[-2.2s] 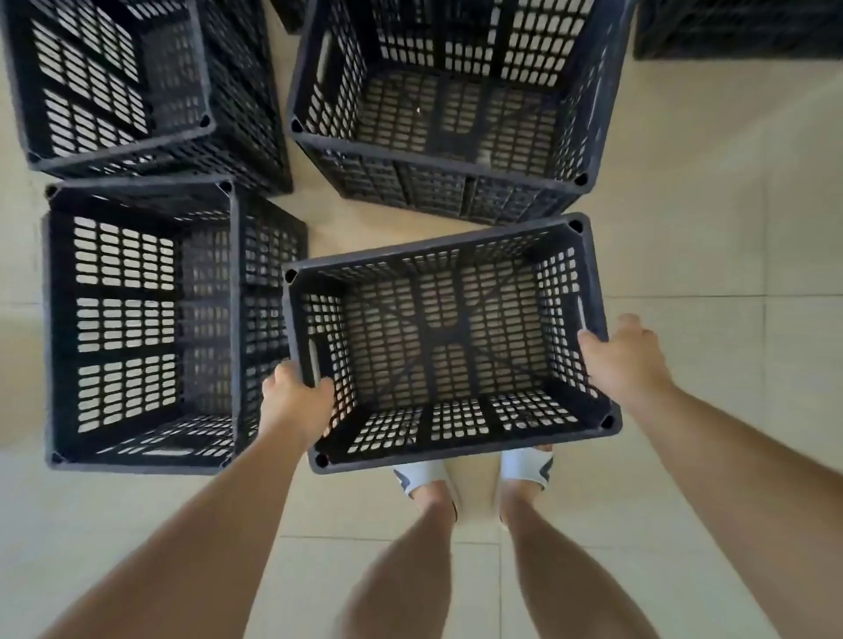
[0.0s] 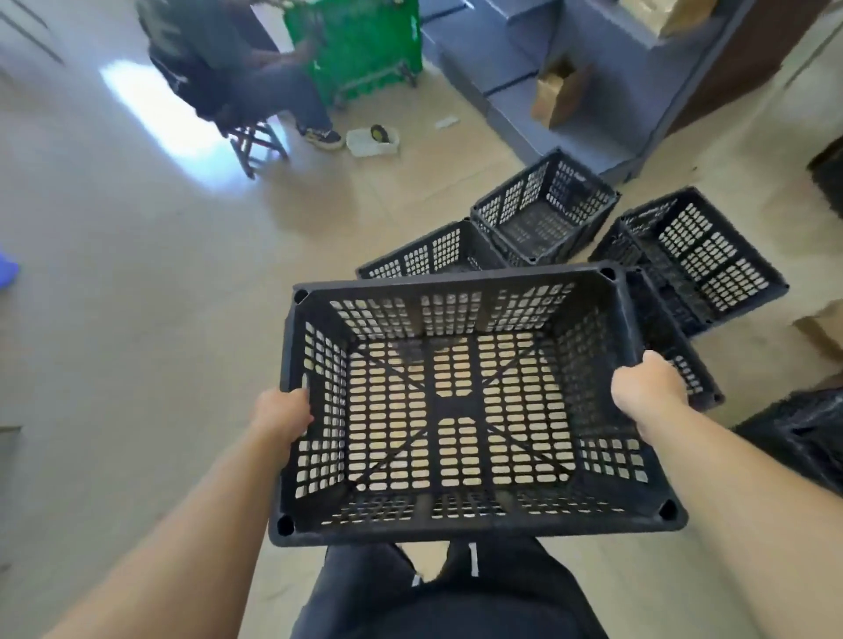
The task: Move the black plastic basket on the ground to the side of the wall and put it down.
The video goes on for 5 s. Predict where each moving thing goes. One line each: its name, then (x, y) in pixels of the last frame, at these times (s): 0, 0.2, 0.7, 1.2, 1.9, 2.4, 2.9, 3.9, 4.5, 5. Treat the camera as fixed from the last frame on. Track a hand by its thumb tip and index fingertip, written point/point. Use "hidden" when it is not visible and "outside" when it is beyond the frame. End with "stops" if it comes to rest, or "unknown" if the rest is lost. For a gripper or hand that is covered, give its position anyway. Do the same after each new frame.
black plastic basket: (468, 406) (382, 443) outside outside outside outside outside outside outside outside
left hand: (299, 400)/(307, 406) (202, 491)/(216, 492) outside outside outside unknown
right hand: (631, 371)/(649, 353) (523, 360)/(534, 346) (198, 485)/(216, 466) outside outside outside outside outside outside outside

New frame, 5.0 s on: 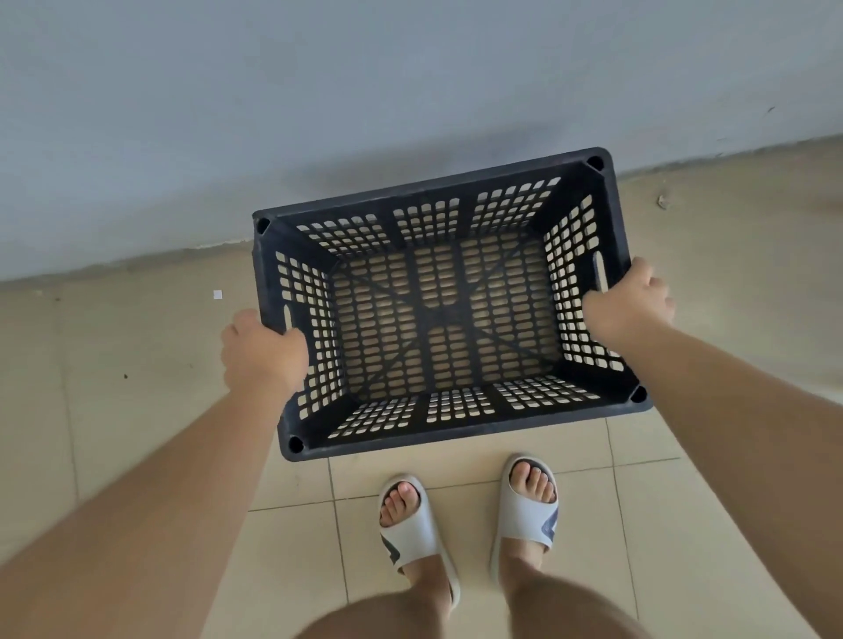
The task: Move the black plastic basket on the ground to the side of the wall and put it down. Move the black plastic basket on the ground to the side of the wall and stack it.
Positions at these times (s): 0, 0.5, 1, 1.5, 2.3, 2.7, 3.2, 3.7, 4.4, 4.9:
left hand: (290, 330)/(266, 320) (506, 463)/(456, 331) unknown
right hand: (598, 295)/(634, 270) outside unknown

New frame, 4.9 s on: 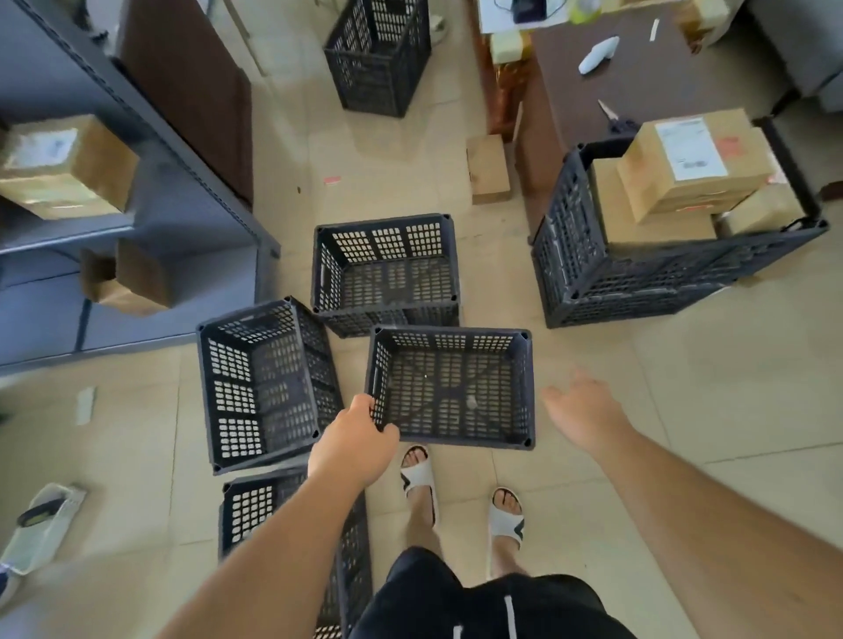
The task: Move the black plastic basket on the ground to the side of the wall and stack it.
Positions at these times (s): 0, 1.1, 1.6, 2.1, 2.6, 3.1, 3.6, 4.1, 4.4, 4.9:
black plastic basket: (450, 386) (449, 385) (450, 387) (461, 395) (498, 401) (552, 444) outside outside outside outside
left hand: (391, 423)/(375, 401) (386, 386)/(374, 378) (375, 372)/(373, 374) (378, 364)/(380, 367) (396, 323)/(396, 334) (461, 300)/(458, 306) (712, 481)/(698, 496) outside outside unknown
right hand: (551, 384)/(565, 376) (508, 390)/(526, 387) (529, 381)/(531, 383) (546, 386)/(549, 391) (643, 427)/(644, 433) (768, 611)/(760, 615) outside outside unknown

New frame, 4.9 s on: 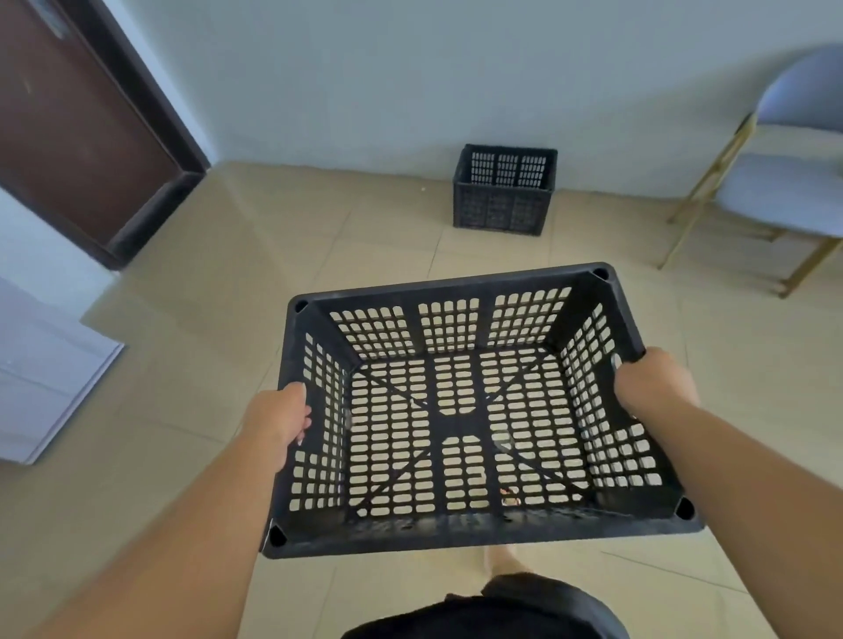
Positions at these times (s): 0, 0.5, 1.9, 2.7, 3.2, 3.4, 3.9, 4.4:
black plastic basket: (468, 415) (528, 264) (533, 58) (530, 45) (525, 84) (521, 95) (516, 106) (512, 109)
left hand: (297, 391)/(305, 405) (384, 247)/(384, 264) (451, 54)/(451, 69) (464, 43)/(463, 57) (469, 83)/(468, 93) (467, 92)/(465, 103) (464, 105)/(465, 112) (461, 107)/(460, 117)
right hand: (628, 369)/(633, 368) (662, 234)/(667, 241) (615, 48)/(620, 58) (597, 39)/(600, 49) (583, 82)/(585, 89) (578, 94)/(581, 102) (569, 107)/(571, 113) (566, 114)/(568, 115)

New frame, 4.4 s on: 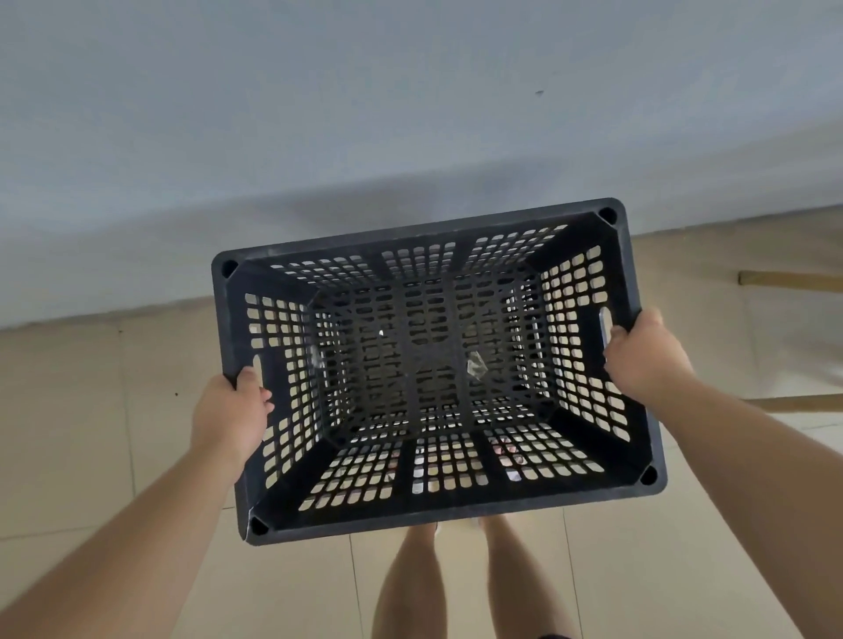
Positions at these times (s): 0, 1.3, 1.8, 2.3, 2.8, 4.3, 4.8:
black plastic basket: (432, 369) (454, 390) (454, 390) (454, 390) hidden hidden hidden
left hand: (243, 368)/(257, 385) (401, 394)/(381, 313) outside unknown
right hand: (620, 329)/(629, 333) (698, 390)/(728, 341) unknown

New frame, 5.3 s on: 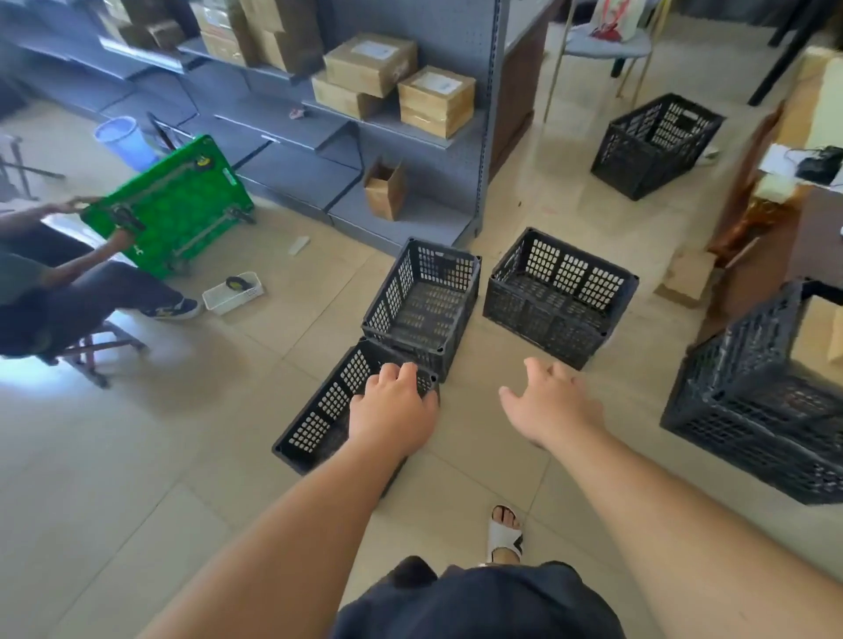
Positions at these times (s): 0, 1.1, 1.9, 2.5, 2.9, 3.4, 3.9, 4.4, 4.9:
black plastic basket: (340, 415) (340, 415) (340, 415) (360, 413) (357, 410) (338, 387) (327, 378) (342, 456) outside
left hand: (432, 386)/(413, 366) (292, 383)/(280, 395) (319, 452)/(312, 462) (308, 472)/(312, 477) (300, 474)/(307, 476) (251, 471)/(267, 475) (228, 495)/(251, 497) outside outside
right hand: (506, 381)/(530, 359) (360, 311)/(370, 303) (387, 358)/(396, 350) (387, 357)/(395, 356) (388, 349)/(394, 351) (374, 303)/(385, 305) (351, 272)/(360, 276) (290, 327)/(300, 324) outside

